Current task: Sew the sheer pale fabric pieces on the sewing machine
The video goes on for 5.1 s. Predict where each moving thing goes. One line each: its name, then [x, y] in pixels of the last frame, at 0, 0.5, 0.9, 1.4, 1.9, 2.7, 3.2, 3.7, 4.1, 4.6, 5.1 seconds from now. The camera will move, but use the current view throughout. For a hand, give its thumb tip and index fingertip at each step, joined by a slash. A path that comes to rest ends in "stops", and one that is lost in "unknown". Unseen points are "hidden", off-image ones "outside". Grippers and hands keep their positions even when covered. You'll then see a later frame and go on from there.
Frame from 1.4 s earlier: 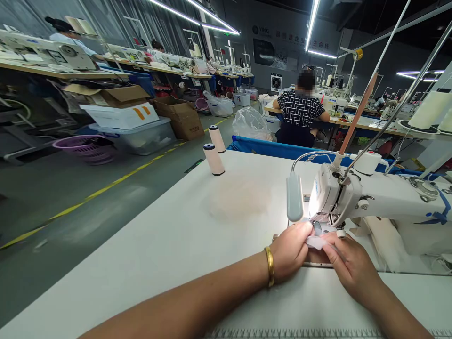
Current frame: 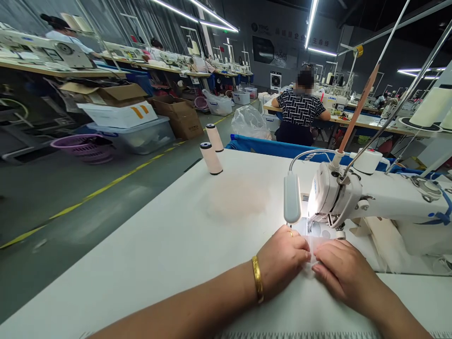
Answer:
sheer pale fabric piece: [313, 250] [312, 240] [310, 246] [310, 243] [311, 243] [312, 235] [309, 248] [311, 249] [312, 247] [313, 244] [311, 243]
left hand: [309, 258]/[309, 264] [310, 238]/[308, 248] [305, 252]/[307, 259] [302, 247]/[305, 254] [302, 250]/[301, 257] [307, 243]/[304, 233] [302, 259]/[298, 259] [305, 265]/[304, 261] [304, 261]/[306, 257] [303, 249]/[306, 254] [302, 253]/[302, 261]
right hand: [317, 264]/[321, 273] [320, 243]/[312, 247] [316, 260]/[315, 268] [316, 256]/[313, 257] [317, 254]/[313, 256] [320, 244]/[312, 234] [322, 257]/[317, 266] [327, 261]/[314, 262] [328, 257]/[312, 255] [330, 249]/[313, 243] [325, 256]/[313, 259]

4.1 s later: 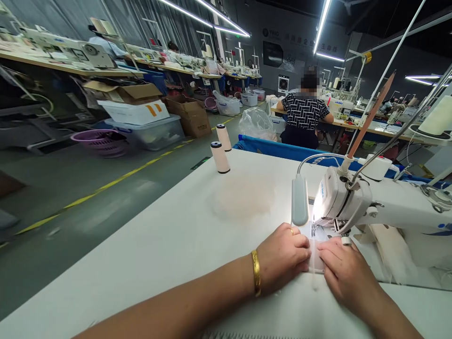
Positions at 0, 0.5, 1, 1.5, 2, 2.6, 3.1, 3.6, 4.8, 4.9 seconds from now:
sheer pale fabric piece: [315, 250] [317, 248] [314, 246] [314, 236] [313, 232] [307, 230] [289, 247] [287, 248] [313, 276] [310, 277]
left hand: [307, 265]/[309, 260] [306, 253]/[309, 258] [305, 256]/[306, 264] [307, 241]/[308, 247] [306, 238]/[307, 240] [304, 245]/[301, 231] [284, 230]/[280, 226] [285, 222]/[278, 222] [300, 252]/[297, 259] [301, 253]/[301, 260]
right hand: [331, 262]/[316, 259] [334, 254]/[317, 247] [328, 261]/[316, 264] [330, 251]/[314, 236] [328, 247]/[314, 230] [330, 247]/[315, 231] [313, 279]/[295, 271] [316, 284]/[297, 277] [321, 263]/[319, 246] [317, 261]/[314, 256]

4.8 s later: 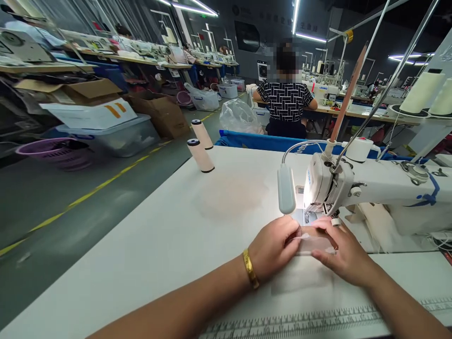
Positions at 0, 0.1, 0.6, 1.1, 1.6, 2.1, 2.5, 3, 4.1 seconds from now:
sheer pale fabric piece: [307, 259] [305, 260] [307, 256] [305, 257] [318, 280] [309, 263] [307, 266] [308, 264] [310, 261]
left hand: [294, 239]/[292, 246] [295, 240]/[295, 247] [300, 237]/[310, 236] [298, 236]/[304, 241] [323, 272]/[313, 275] [306, 239]/[308, 248] [306, 240]/[306, 242] [301, 235]/[297, 235] [305, 233]/[306, 240]
right hand: [315, 247]/[311, 231] [311, 245]/[308, 241] [313, 240]/[311, 246] [313, 241]/[311, 248] [316, 262]/[320, 271] [315, 232]/[317, 237] [315, 239]/[305, 244] [317, 235]/[306, 237] [317, 235]/[314, 237]

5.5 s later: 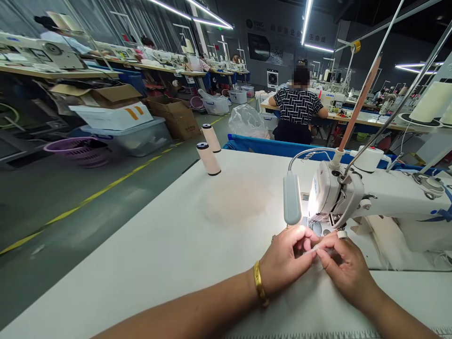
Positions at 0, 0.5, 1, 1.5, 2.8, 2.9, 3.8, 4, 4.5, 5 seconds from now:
sheer pale fabric piece: [314, 278] [316, 279] [311, 285] [312, 284] [316, 260] [316, 261] [322, 238] [322, 238] [315, 246] [313, 245]
left hand: [315, 252]/[316, 246] [315, 254]/[310, 257] [303, 245]/[299, 254] [306, 246]/[306, 257] [314, 258]/[311, 244] [315, 258]/[312, 242] [311, 241]/[307, 244] [310, 237]/[308, 243] [305, 254]/[305, 264] [302, 246]/[306, 255]
right hand: [320, 249]/[318, 256] [321, 250]/[322, 259] [316, 243]/[323, 251] [318, 239]/[320, 248] [325, 240]/[310, 236] [326, 241]/[311, 236] [329, 236]/[323, 238] [330, 235]/[323, 239] [316, 271]/[323, 271] [316, 261]/[313, 257]

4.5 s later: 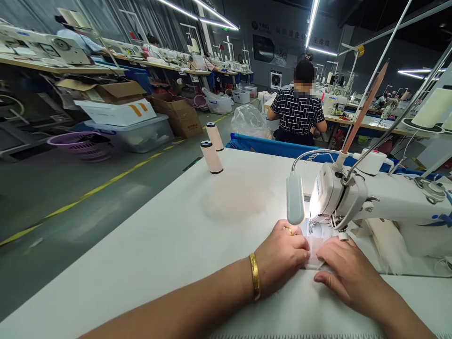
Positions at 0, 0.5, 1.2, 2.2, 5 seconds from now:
sheer pale fabric piece: [315, 248] [313, 246] [314, 240] [310, 238] hidden
left hand: [305, 255]/[305, 265] [302, 247]/[306, 256] [303, 233]/[305, 243] [304, 269]/[302, 263] unknown
right hand: [315, 272]/[322, 273] [316, 262]/[313, 258] [317, 250]/[313, 247] [322, 256]/[311, 260] [323, 260]/[310, 253]

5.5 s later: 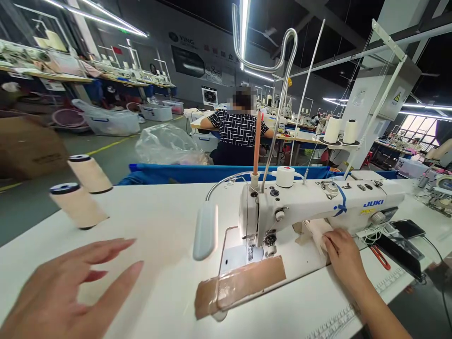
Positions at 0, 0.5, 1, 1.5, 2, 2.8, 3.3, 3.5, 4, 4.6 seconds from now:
sheer pale fabric piece: [319, 235] [288, 296] [295, 286] [257, 325] [263, 311] outside [242, 327] [245, 326] [254, 326] [253, 329]
right hand: [328, 236]/[323, 239] outside [316, 256]/[310, 244] [274, 321]/[269, 293] [310, 253]/[308, 254] outside [239, 315]/[239, 293] [246, 296]/[255, 291] [250, 285]/[250, 284] [252, 284]/[254, 294]

